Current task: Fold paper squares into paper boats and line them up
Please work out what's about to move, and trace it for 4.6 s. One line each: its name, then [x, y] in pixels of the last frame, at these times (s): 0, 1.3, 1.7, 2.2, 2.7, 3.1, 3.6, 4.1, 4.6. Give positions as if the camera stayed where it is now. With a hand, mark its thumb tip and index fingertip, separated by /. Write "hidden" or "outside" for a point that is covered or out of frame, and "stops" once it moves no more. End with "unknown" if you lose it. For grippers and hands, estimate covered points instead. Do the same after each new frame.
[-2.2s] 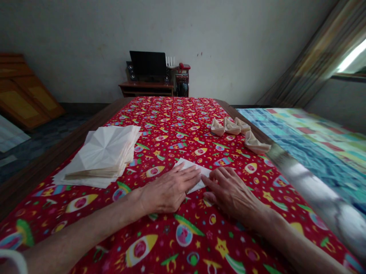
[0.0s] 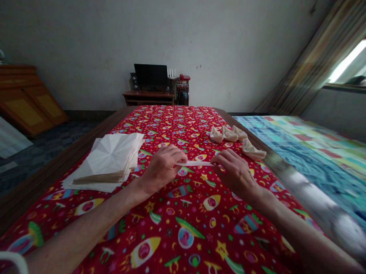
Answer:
white folded paper: [198, 163] [192, 175] [192, 176] [192, 175] [192, 175] [193, 176] [193, 176] stops
left hand: [184, 160]/[185, 164] [180, 175]/[173, 181] [180, 177]/[173, 180] [178, 181]/[176, 183] [178, 176]/[175, 182] [177, 176]/[173, 180] [178, 175]/[184, 166] [197, 197]/[203, 181] [201, 199]/[206, 183]
right hand: [213, 164]/[213, 168] [210, 178]/[214, 184] [211, 177]/[216, 185] [216, 184]/[214, 187] [215, 180]/[217, 186] [215, 181]/[215, 184] [214, 180]/[217, 184] [215, 181]/[215, 184] [215, 180]/[209, 172]

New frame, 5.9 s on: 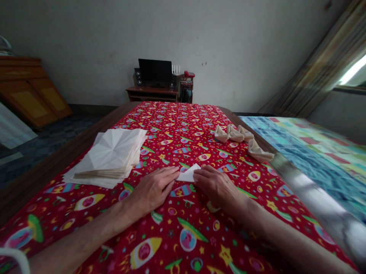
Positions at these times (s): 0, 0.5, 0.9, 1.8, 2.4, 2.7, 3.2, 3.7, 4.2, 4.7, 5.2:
white folded paper: [192, 174] [192, 174] [193, 163] [200, 166] [200, 177] [198, 177] [198, 181] stops
left hand: [173, 181]/[182, 173] [171, 176]/[178, 162] [180, 172]/[178, 157] [194, 171]/[198, 168] [200, 170]/[206, 169] [187, 172]/[201, 168] [188, 177]/[196, 175] [187, 179]/[202, 169] [192, 181]/[198, 178] [196, 188]/[201, 188] [194, 186]/[201, 176]
right hand: [196, 184]/[195, 187] [202, 185]/[196, 182] [203, 170]/[204, 174] [207, 168]/[205, 168] [205, 170]/[204, 169] [207, 174]/[205, 175] [210, 181]/[202, 174] [210, 183]/[203, 177] [211, 182]/[205, 178] [209, 190]/[204, 189] [208, 192]/[201, 188]

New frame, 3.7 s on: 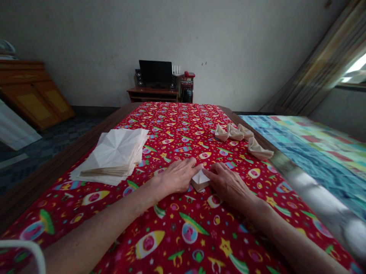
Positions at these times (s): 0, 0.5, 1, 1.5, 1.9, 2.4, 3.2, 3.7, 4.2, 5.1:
left hand: [187, 177]/[202, 167] [193, 179]/[199, 176] [196, 186]/[201, 185] [194, 184]/[201, 174] [191, 189]/[199, 183] [193, 180]/[194, 181] [194, 182]/[194, 183] [197, 181]/[195, 183] [192, 174]/[187, 176] [192, 174]/[186, 176]
right hand: [210, 181]/[204, 175] [212, 179]/[205, 176] [209, 187]/[204, 186] [208, 189]/[202, 185] [209, 186]/[201, 183] [209, 181]/[207, 186] [204, 184]/[201, 188] [203, 181]/[204, 189] [203, 173]/[209, 180] [203, 172]/[208, 176]

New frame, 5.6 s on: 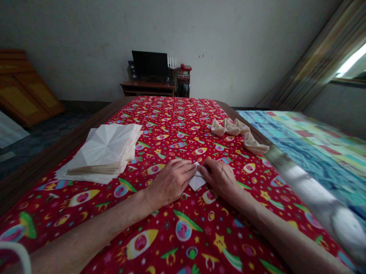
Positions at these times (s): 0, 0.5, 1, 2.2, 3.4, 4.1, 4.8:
white folded paper: [197, 178] [198, 178] [194, 176] [192, 175] [195, 171] stops
left hand: [192, 178]/[201, 172] [191, 185]/[201, 174] [190, 186]/[198, 174] [181, 168]/[179, 172] [181, 172]/[189, 174] [183, 184]/[200, 185] [191, 177]/[189, 178]
right hand: [200, 167]/[204, 172] [200, 166]/[204, 170] [204, 205]/[196, 181] [197, 176]/[200, 178] [200, 168]/[198, 169] [208, 180]/[203, 181] [207, 181]/[199, 175]

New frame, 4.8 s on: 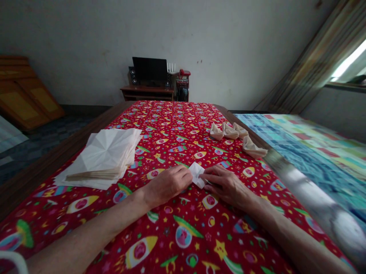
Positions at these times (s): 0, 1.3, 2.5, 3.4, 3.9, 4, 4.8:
white folded paper: [197, 174] [195, 171] [195, 169] [196, 170] [195, 171] [194, 171] [192, 166]
left hand: [190, 182]/[189, 183] [188, 170]/[184, 175] [195, 190]/[202, 175] [190, 190]/[196, 176] [181, 183]/[185, 175] [180, 178]/[185, 173] [183, 171]/[187, 168]
right hand: [207, 186]/[198, 180] [202, 169]/[206, 175] [201, 170]/[206, 174] [215, 194]/[201, 177] [213, 190]/[201, 181] [208, 183]/[201, 182] [200, 171]/[198, 172]

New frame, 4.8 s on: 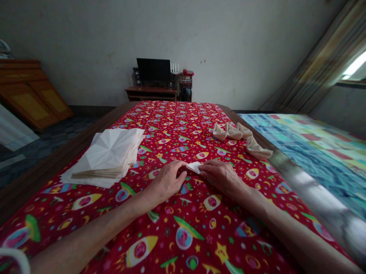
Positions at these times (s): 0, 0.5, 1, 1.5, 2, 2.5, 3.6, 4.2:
white folded paper: [194, 167] [194, 167] [195, 165] [195, 164] [194, 165] [193, 164] [196, 178] [197, 179]
left hand: [185, 172]/[189, 168] [192, 169]/[197, 162] [195, 168]/[199, 161] [199, 170]/[193, 148] [197, 171]/[196, 150] [197, 169]/[195, 150] [190, 171]/[197, 159] [193, 184]/[197, 184]
right hand: [202, 172]/[200, 172] [200, 173]/[199, 171] [201, 172]/[199, 169] [199, 174]/[195, 171] [199, 176]/[193, 168] [201, 175]/[194, 164] [203, 175]/[199, 174] [207, 183]/[200, 180]

